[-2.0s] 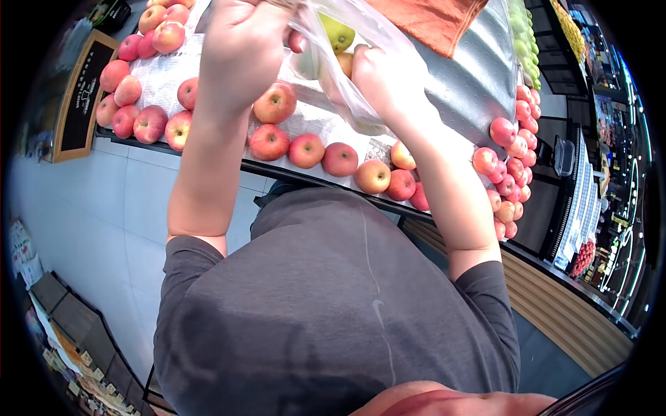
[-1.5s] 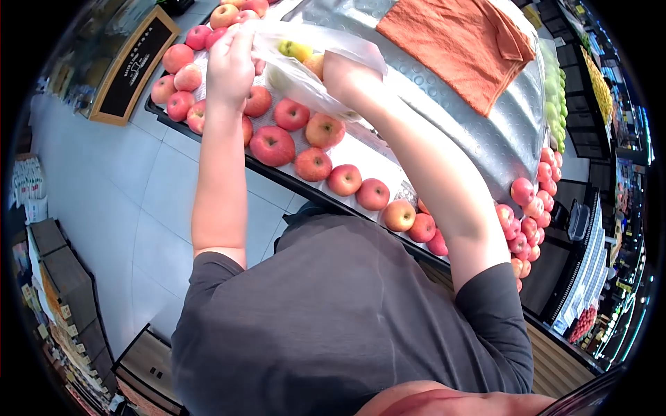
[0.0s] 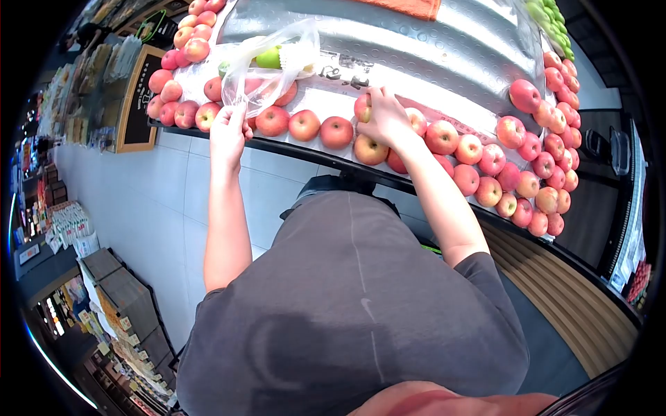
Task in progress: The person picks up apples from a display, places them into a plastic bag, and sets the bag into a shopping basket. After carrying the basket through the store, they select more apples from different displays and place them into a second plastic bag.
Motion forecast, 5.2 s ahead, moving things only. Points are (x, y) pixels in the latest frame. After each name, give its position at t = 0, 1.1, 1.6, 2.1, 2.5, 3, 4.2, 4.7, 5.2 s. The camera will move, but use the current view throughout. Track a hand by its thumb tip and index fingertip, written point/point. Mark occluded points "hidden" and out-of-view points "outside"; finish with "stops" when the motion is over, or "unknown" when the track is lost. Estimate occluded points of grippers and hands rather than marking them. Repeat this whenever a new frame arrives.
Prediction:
clear plastic bag: (268, 69) (252, 67) (244, 68) (255, 65) (255, 74) (243, 66) (238, 43) (163, 69) (137, 165)
left hand: (241, 103)/(244, 115) (220, 85)/(211, 81) (213, 85)/(221, 79) (222, 84)/(232, 61) (212, 90)/(221, 76) (191, 58)/(201, 50) (277, 53)/(286, 41) (144, 39)/(162, 66) (115, 181)/(115, 166)
right hand: (363, 122)/(371, 93) (302, 62)/(330, 33) (296, 51)/(305, 52) (286, 64)/(331, 54) (329, 66)/(333, 58) (314, 50)/(339, 41) (223, 42)/(236, 42) (190, 108)/(201, 48) (131, 191)/(130, 188)

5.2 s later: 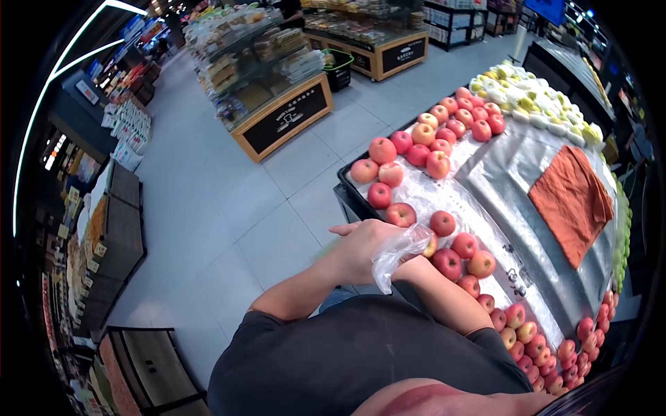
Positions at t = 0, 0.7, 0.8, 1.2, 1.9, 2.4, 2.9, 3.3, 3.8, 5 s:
clear plastic bag: (398, 253) (250, 131) (251, 118) (279, 91) (370, 40) (417, 35) (450, 35) (475, 33) (504, 35) (579, 93)
left hand: (406, 265)/(411, 247) (251, 151)/(244, 137) (247, 144)/(249, 142) (269, 99)/(281, 103) (360, 41)/(367, 46) (408, 43)/(412, 48) (447, 41)/(451, 46) (474, 44)/(478, 47) (503, 38)/(503, 40) (580, 102)/(579, 107)
right hand: (357, 263)/(357, 258) (257, 131)/(255, 130) (259, 115)/(257, 116) (280, 76)/(275, 76) (367, 31)/(367, 31) (422, 29)/(423, 31) (456, 30)/(457, 32) (482, 26)/(483, 29) (509, 38)/(508, 39) (580, 92)/(581, 95)

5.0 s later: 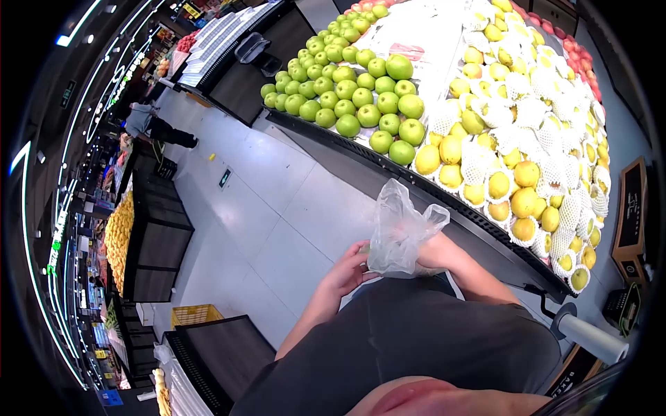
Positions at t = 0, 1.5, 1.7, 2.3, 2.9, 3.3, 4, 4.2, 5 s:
clear plastic bag: (401, 234) (373, 73) (366, 68) (368, 77) (321, 65) (333, 80) (356, 87) (358, 85) (348, 76)
left hand: (368, 252)/(373, 243) (360, 89)/(362, 80) (361, 88)/(355, 74) (339, 78)/(343, 66) (325, 60)/(329, 63) (318, 53)/(327, 50) (331, 70)/(339, 68) (330, 68)/(339, 66) (326, 59)/(329, 52)
right hand: (393, 242)/(387, 237) (367, 55)/(368, 53) (357, 50)/(352, 46) (371, 84)/(373, 79) (328, 60)/(318, 53) (345, 81)/(349, 80) (350, 96)/(358, 93) (351, 98)/(358, 92) (348, 92)/(351, 72)

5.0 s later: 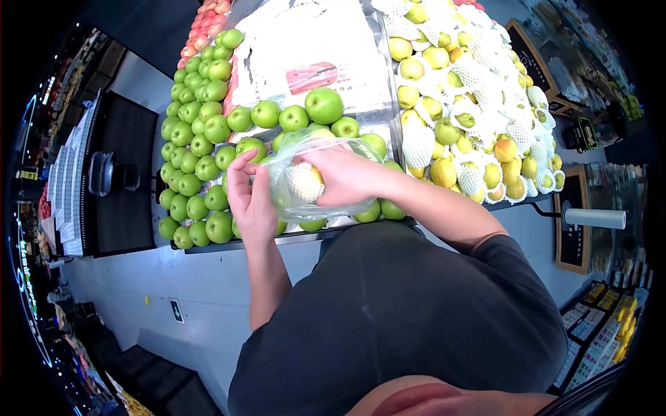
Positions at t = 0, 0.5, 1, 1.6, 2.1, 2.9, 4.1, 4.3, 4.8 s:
clear plastic bag: (317, 177) (337, 174) (368, 158) (367, 155) (341, 170) (298, 181) (335, 169) (348, 163) (347, 168)
pear in white foam net: (305, 182) (362, 133) (408, 96) (419, 53) (400, 48) hidden hidden hidden hidden
yellow pear: (323, 137) (323, 137) (323, 137) (323, 137) (323, 137) hidden (380, 165) (384, 173) (414, 111)
left hand: (262, 168)/(256, 152) (302, 161)/(292, 145) (353, 128)/(348, 109) (372, 107)/(373, 85) (296, 163)/(293, 139) (270, 206)/(257, 160) (301, 175)/(296, 139) (315, 167)/(310, 128) (304, 177)/(292, 139)
right hand: (321, 195)/(300, 161) (384, 122)/(357, 111) (419, 94)/(414, 76) (400, 55)/(419, 36) (399, 51)/(405, 39) (305, 151)/(301, 146) (397, 142)/(354, 155) (412, 151)/(378, 148) (410, 123)/(419, 96)

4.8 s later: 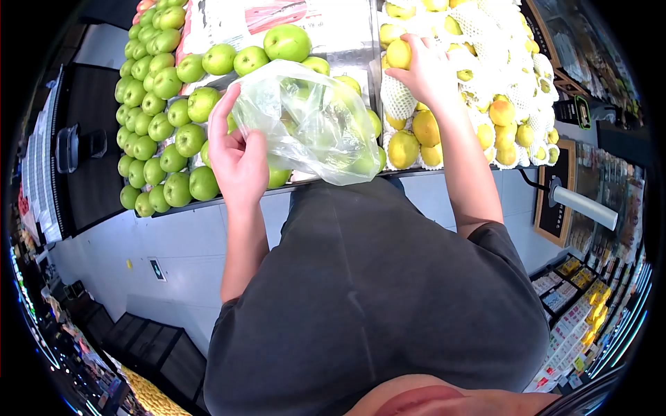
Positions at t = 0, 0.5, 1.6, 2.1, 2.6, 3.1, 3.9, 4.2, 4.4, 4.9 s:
clear plastic bag: (307, 122) (264, 147) (284, 124) (306, 120) (305, 117) (247, 132) (243, 146) (250, 139) (255, 143) (269, 155)
green apple: hidden hidden hidden hidden (262, 107) (312, 101) (356, 70) (343, 57) (343, 60) (338, 67)
left hand: (254, 136)/(238, 90) (211, 169)/(186, 121) (229, 109)/(220, 94) (257, 85)/(253, 84) (236, 75)/(237, 79) (229, 121)/(221, 111) (252, 143)/(253, 139) (278, 134)/(277, 126) (303, 156)/(298, 135) (308, 172)/(310, 132)
right hand: (393, 67)/(408, 37) (316, 136)/(297, 123) (251, 109)/(235, 77) (271, 110)/(259, 87) (279, 125)/(256, 93) (305, 133)/(320, 72) (354, 67)/(356, 54) (339, 67)/(352, 36) (343, 68)/(348, 41) (327, 102)/(321, 84)

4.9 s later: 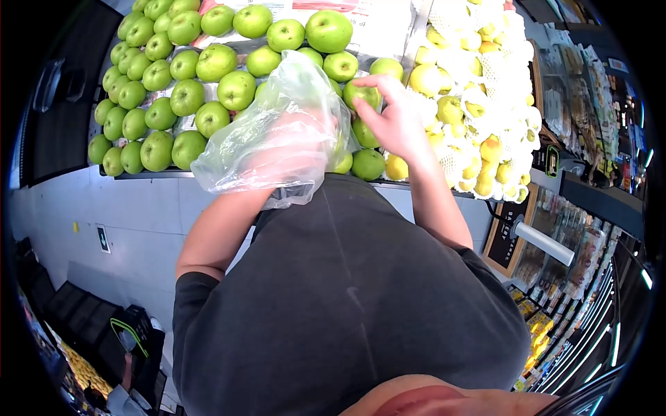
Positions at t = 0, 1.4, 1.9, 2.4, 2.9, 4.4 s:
clear plastic bag: (279, 135) (397, 71) (375, 92) (381, 103) (418, 96) (400, 74)
green apple: hidden (309, 163) (313, 158) (317, 156) hidden (308, 122)
left hand: (316, 163)/(328, 123) (307, 177)/(312, 144) (313, 175)/(315, 142) (320, 169)/(318, 135) (360, 137)/(363, 106) (334, 39)/(341, 41)
right hand: (364, 101)/(364, 82) (490, 111)/(478, 90) (461, 130)/(449, 113) (464, 139)/(450, 120) (492, 140)/(488, 124) (482, 122)/(470, 106)

